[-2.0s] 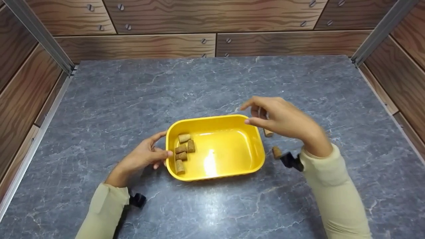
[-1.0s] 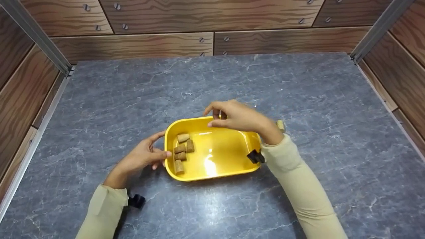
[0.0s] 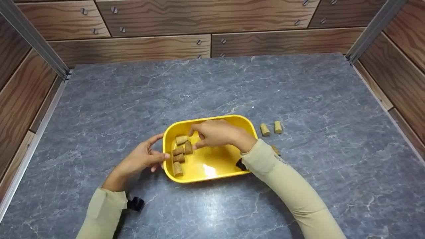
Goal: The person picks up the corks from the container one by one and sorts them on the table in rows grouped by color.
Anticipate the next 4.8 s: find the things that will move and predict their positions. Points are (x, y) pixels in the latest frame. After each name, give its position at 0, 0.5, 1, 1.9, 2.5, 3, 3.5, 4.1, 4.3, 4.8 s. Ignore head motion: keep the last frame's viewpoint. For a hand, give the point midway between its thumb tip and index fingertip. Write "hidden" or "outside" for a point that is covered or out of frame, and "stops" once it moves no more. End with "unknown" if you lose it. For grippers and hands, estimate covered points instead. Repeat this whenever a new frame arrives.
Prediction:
dark brown cork: (189, 148) (189, 148) (188, 147) (200, 130) (224, 122) (256, 131) (283, 149) (287, 153) (289, 151) (290, 148)
right hand: (198, 145) (197, 148) (197, 150) (209, 134) (230, 127) (260, 135) (286, 153) (291, 156) (293, 154) (294, 151)

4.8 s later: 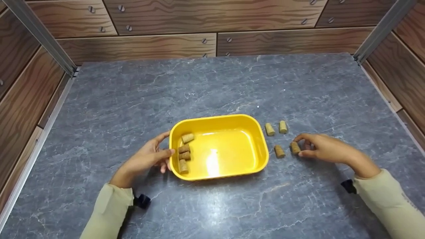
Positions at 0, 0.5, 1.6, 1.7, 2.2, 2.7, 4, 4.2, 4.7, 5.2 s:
right hand: (299, 152) (298, 151) (280, 135) (275, 132) (242, 126) (210, 136) (188, 165) (188, 167) stops

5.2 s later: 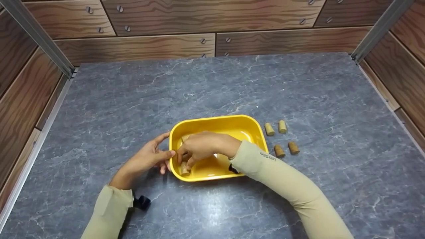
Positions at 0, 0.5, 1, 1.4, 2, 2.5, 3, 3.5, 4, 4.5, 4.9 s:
light tan cork: (185, 169) (188, 170) (189, 170) (188, 160) (221, 135) (261, 127) (289, 130) (301, 134) stops
right hand: (191, 169) (194, 171) (196, 170) (196, 160) (229, 137) (266, 131) (294, 132) (306, 135) stops

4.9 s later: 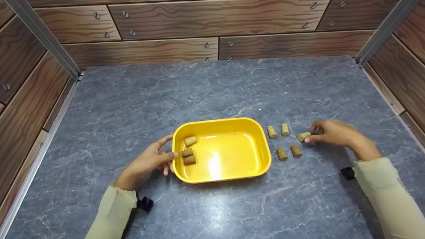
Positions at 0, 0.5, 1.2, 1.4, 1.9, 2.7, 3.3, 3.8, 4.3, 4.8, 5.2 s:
light tan cork: (303, 137) (303, 133) (303, 128) (302, 129) (300, 129) hidden hidden (299, 129) stops
right hand: (310, 140) (307, 138) (306, 131) (305, 131) (303, 131) (284, 127) (248, 132) (216, 137) (198, 155) (199, 161) (197, 162)

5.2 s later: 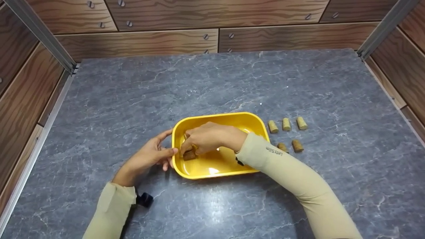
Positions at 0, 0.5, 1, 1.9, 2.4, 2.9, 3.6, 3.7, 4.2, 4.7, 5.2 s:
dark brown cork: (189, 155) (190, 155) (191, 150) (239, 117) (288, 125) (324, 136) (314, 143) stops
right hand: (197, 157) (192, 161) (197, 153) (242, 122) (291, 130) (325, 139) (317, 147) (317, 146) (315, 146) (315, 138) (297, 128)

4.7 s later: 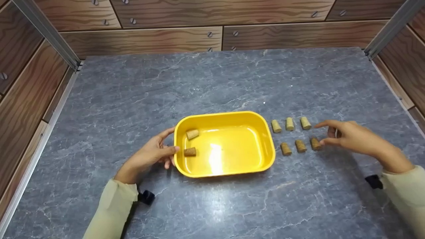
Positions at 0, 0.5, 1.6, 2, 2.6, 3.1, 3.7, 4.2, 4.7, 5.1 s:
dark brown cork: (190, 152) (190, 152) (190, 152) (190, 152) (190, 151) (193, 149) (214, 133) (240, 131) (295, 130) (326, 131)
right hand: (319, 138) (301, 128) (210, 138) (199, 147) (195, 154) (197, 151) (220, 135) (247, 134) (302, 133) (331, 135)

